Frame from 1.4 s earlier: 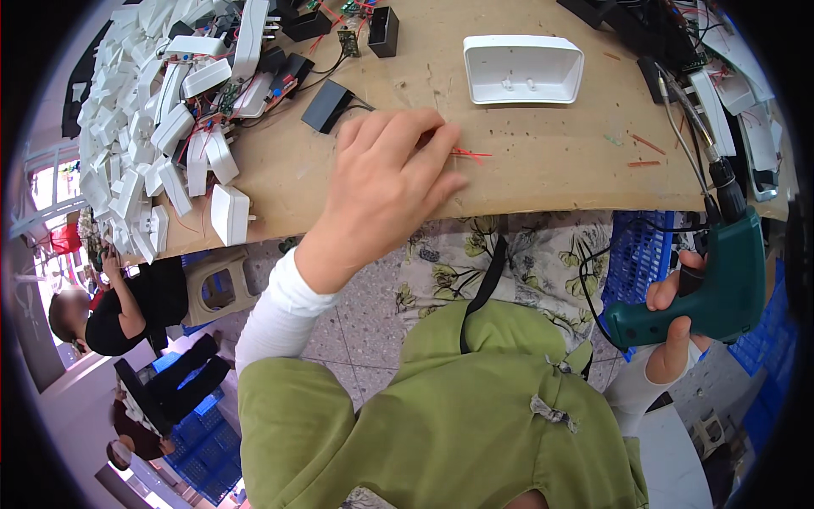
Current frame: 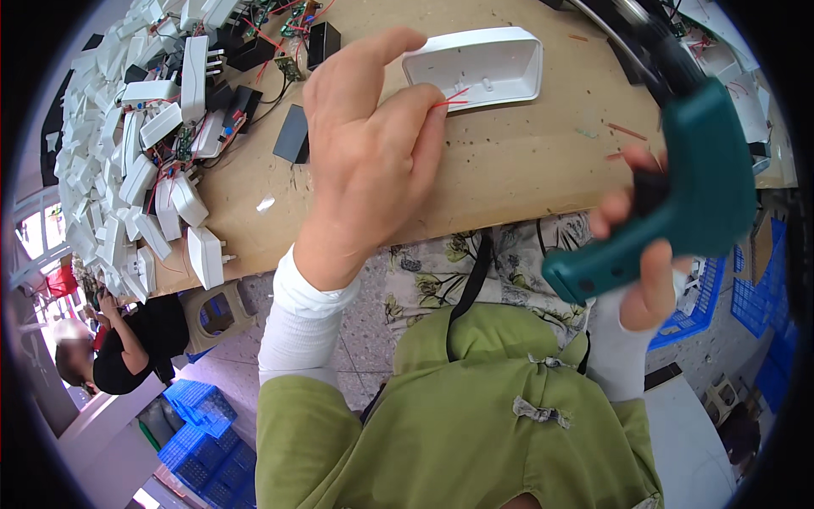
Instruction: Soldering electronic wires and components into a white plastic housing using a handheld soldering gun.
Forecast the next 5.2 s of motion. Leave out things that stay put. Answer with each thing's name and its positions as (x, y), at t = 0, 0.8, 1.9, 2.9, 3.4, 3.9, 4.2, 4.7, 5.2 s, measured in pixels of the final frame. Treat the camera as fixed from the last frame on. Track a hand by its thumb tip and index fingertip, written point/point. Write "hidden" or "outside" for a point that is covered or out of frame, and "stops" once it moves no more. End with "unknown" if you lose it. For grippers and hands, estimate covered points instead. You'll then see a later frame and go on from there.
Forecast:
green soldering gun: (697, 185) (657, 245) (637, 214) (636, 214) (633, 217) (635, 220) (638, 223) (638, 222) (630, 216)
short red wires: (448, 101) (460, 76) (457, 78) (466, 75) (457, 78) (459, 77) (456, 77) (461, 70) (454, 71)
left hand: (431, 109)/(432, 91) (474, 70)/(463, 71) (440, 85)/(430, 85) (454, 75)/(442, 76) (440, 83)/(427, 86) (440, 83)/(428, 84) (460, 74)/(446, 73) (444, 72)/(433, 74) (460, 64)/(449, 66)
right hand: (664, 246)/(659, 148) (609, 310)/(628, 228) (587, 286)/(605, 210) (582, 289)/(597, 224) (576, 288)/(592, 227) (581, 292)/(600, 222) (584, 296)/(603, 221) (581, 295)/(601, 222) (574, 291)/(593, 219)

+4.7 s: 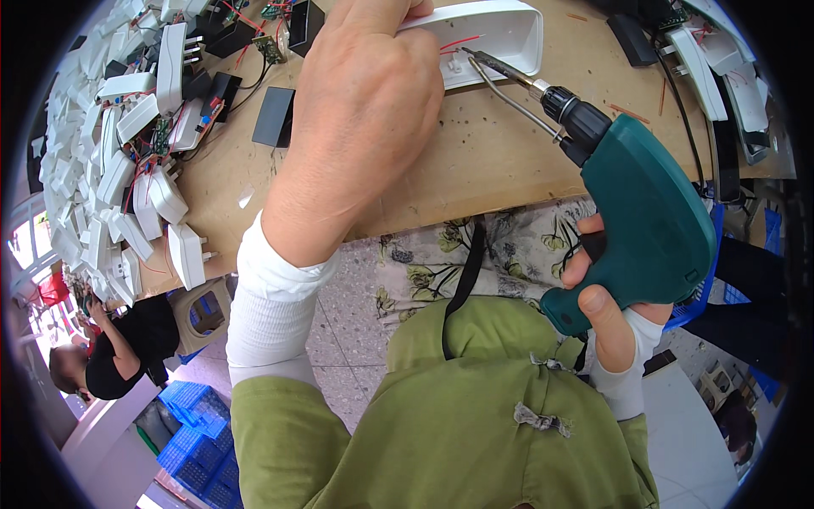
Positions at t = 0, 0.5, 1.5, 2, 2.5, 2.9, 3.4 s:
green soldering gun: (645, 209) (636, 202) (639, 207) (639, 207) (640, 208) (637, 207) (659, 229)
left hand: (432, 48)/(420, 51) (450, 38)/(438, 40) (460, 39)/(446, 41) unknown
right hand: (587, 288)/(605, 209) (579, 284)/(596, 205) (581, 286)/(599, 210) (581, 287)/(600, 207) (580, 288)/(604, 204) (577, 287)/(600, 204) (600, 300)/(631, 209)

